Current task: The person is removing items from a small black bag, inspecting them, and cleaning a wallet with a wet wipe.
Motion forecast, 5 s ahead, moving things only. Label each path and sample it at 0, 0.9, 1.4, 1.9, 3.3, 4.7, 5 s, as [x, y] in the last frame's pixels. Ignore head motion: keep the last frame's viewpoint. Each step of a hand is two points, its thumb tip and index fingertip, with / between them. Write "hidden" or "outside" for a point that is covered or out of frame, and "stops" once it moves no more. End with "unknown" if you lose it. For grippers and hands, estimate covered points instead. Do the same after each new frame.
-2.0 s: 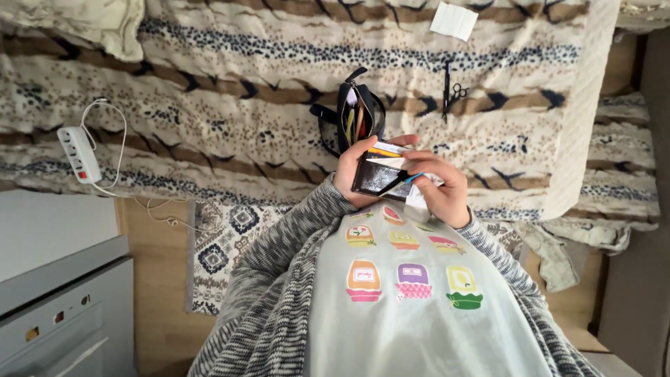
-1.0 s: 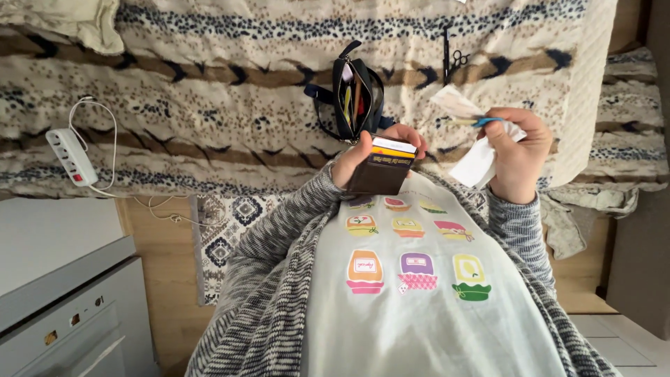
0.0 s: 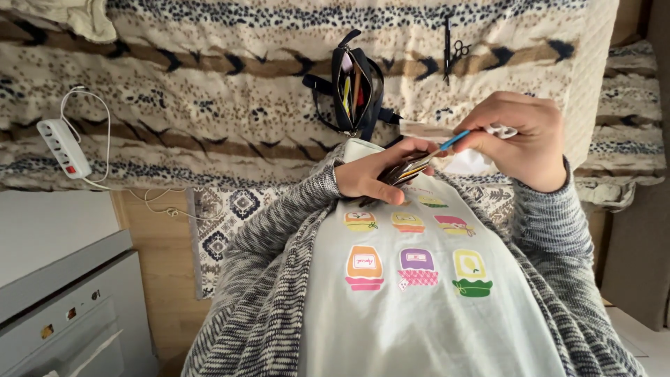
dark leather card wallet: [400, 174] [416, 174] [409, 174] [389, 192] [355, 139] [363, 138] [362, 152]
white wet wipe: [471, 159] [476, 161] [488, 165] [478, 167] [432, 147] [402, 153] [402, 159]
blue-handled nail file: [442, 148] [461, 151] [464, 149] [447, 152] [422, 105] hidden hidden
flat white bandage packet: [427, 131] [448, 123] [465, 126] [448, 131] [406, 117] [387, 115] [377, 136]
left hand: [403, 202]/[437, 148] [418, 171]/[419, 140] [402, 174]/[415, 142] [413, 174]/[414, 169] [348, 101]/[362, 103] [355, 100]/[372, 92] [358, 117]/[377, 101]
right hand: [458, 139]/[465, 127] [471, 137]/[476, 130] [480, 136]/[488, 134] [467, 137]/[475, 133] [452, 97]/[450, 104] [390, 120]/[391, 115] [387, 145]/[389, 138]

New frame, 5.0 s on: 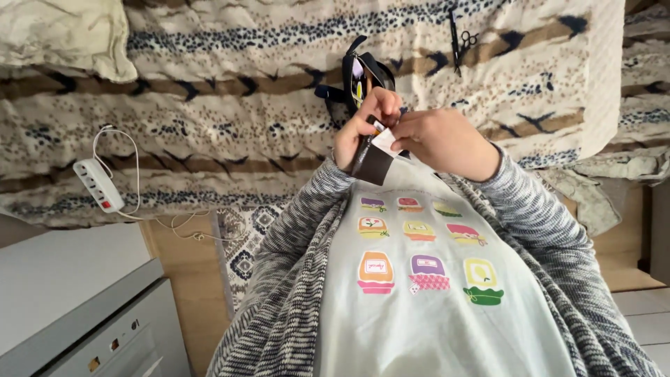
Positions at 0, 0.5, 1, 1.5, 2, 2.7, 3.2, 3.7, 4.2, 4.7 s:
dark leather card wallet: [373, 158] [379, 168] [378, 171] [377, 177] [378, 176] [376, 167] [394, 142] [396, 145] [397, 145] [393, 136]
white wet wipe: [412, 161] [414, 171] [416, 181] [416, 191] [412, 183] [407, 174] [428, 168] [428, 169] [423, 170] [423, 178]
flat white bandage packet: [385, 141] [390, 150] [391, 157] [390, 165] [387, 165] [383, 152] hidden hidden hidden hidden
left hand: [365, 127]/[382, 109] [385, 140]/[397, 125] [383, 144]/[394, 127] [383, 153]/[396, 132] [382, 154]/[397, 132] [379, 141]/[396, 118] [361, 111]/[399, 113] [387, 127]/[391, 123] [386, 125]/[389, 122] [377, 116]/[386, 111]
right hand: [396, 149]/[397, 142] [400, 161]/[402, 154] [395, 163]/[394, 153] [395, 173]/[398, 165] [395, 164]/[395, 159] [388, 156]/[394, 145] [408, 139]/[406, 131] [410, 141]/[410, 133] [406, 140]/[409, 132] [401, 155]/[400, 141]

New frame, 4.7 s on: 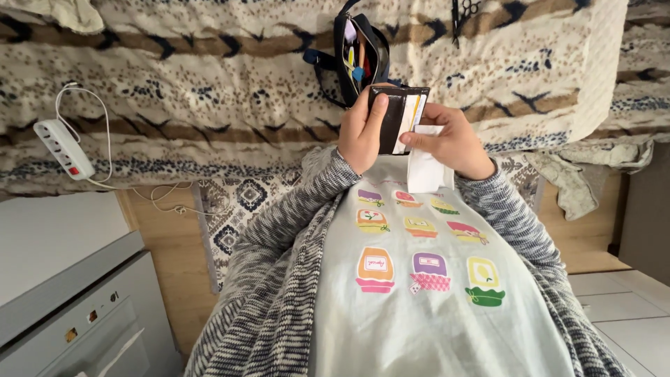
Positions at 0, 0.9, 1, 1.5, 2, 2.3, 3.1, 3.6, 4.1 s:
dark leather card wallet: [398, 119] [401, 124] [399, 123] [399, 124] [389, 115] [385, 110] [396, 127] [400, 124] [395, 127]
white wet wipe: [426, 165] [424, 164] [424, 163] [423, 154] [430, 159] [421, 170] [422, 149] [426, 151] [430, 158]
left hand: [383, 97]/[392, 91] [384, 98]/[392, 96] [381, 96]/[391, 94] [385, 101]/[389, 99] [376, 93]/[381, 92] [366, 88]/[372, 79] [383, 101]/[388, 103] [384, 100]/[391, 100] [380, 115]/[382, 112]
right hand: [404, 140]/[404, 125] [404, 127]/[403, 120] [403, 126]/[403, 118] [414, 109]/[412, 109] [407, 116]/[404, 111] [396, 144]/[395, 128] [410, 111]/[410, 102] [407, 120]/[407, 107] [406, 131]/[405, 126]

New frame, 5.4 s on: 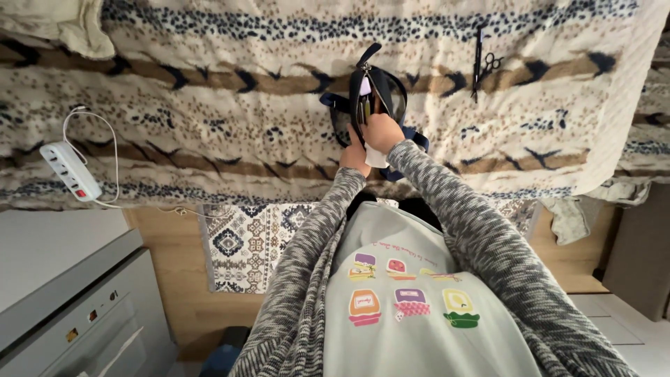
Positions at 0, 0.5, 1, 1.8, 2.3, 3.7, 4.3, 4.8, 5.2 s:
white wet wipe: [376, 157] [381, 161] [483, 134] [472, 203] [442, 236] [464, 82] [447, 108] [389, 153] [368, 135]
small black zip bag: [373, 105] [373, 109] [369, 110] [359, 102] stops
thin dark tweezers: hidden hidden hidden [453, 170] [413, 168] [377, 169] [385, 151] [369, 165] [342, 178]
dark pen and thin stick: [477, 63] [477, 63] [477, 63] [477, 63] [477, 63] [470, 42] [446, 63] [369, 118] hidden
left hand: [375, 145]/[346, 122] [377, 153]/[348, 126] [370, 156]/[343, 142] [442, 176]/[458, 157] [401, 181]/[408, 183] [378, 184]/[386, 181] [385, 165]/[393, 163] [368, 181]/[377, 176] [344, 191]/[353, 188]
right hand: [361, 127]/[370, 131] [369, 132]/[376, 131] [488, 105]/[488, 104] [451, 176]/[446, 173] [443, 245]/[440, 225] [466, 57]/[474, 53] [440, 85]/[442, 89] [374, 137]/[381, 135] [357, 115]/[367, 113]

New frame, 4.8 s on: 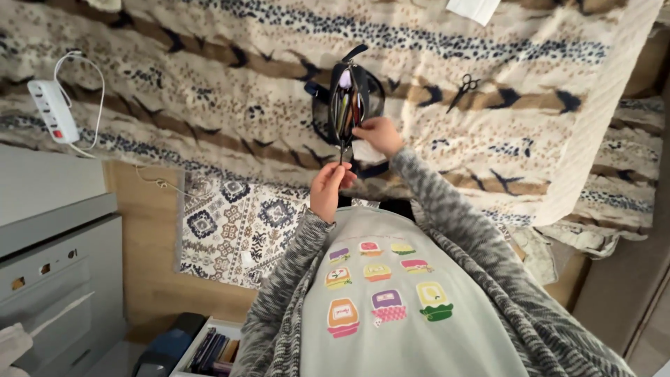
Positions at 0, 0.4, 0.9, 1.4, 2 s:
white wet wipe: [366, 151] [349, 131] [354, 134] [454, 177] hidden
thin dark tweezers: [342, 154] [314, 163] [327, 135] hidden hidden
left hand: [339, 169]/[349, 167] [313, 176]/[323, 175] [330, 139]/[330, 141] [360, 93]/[350, 98] [318, 160]/[316, 159]
right hand: [354, 131]/[362, 132] [342, 108]/[353, 108] [349, 110]/[356, 106] [457, 153]/[457, 154] [440, 81]/[449, 82]

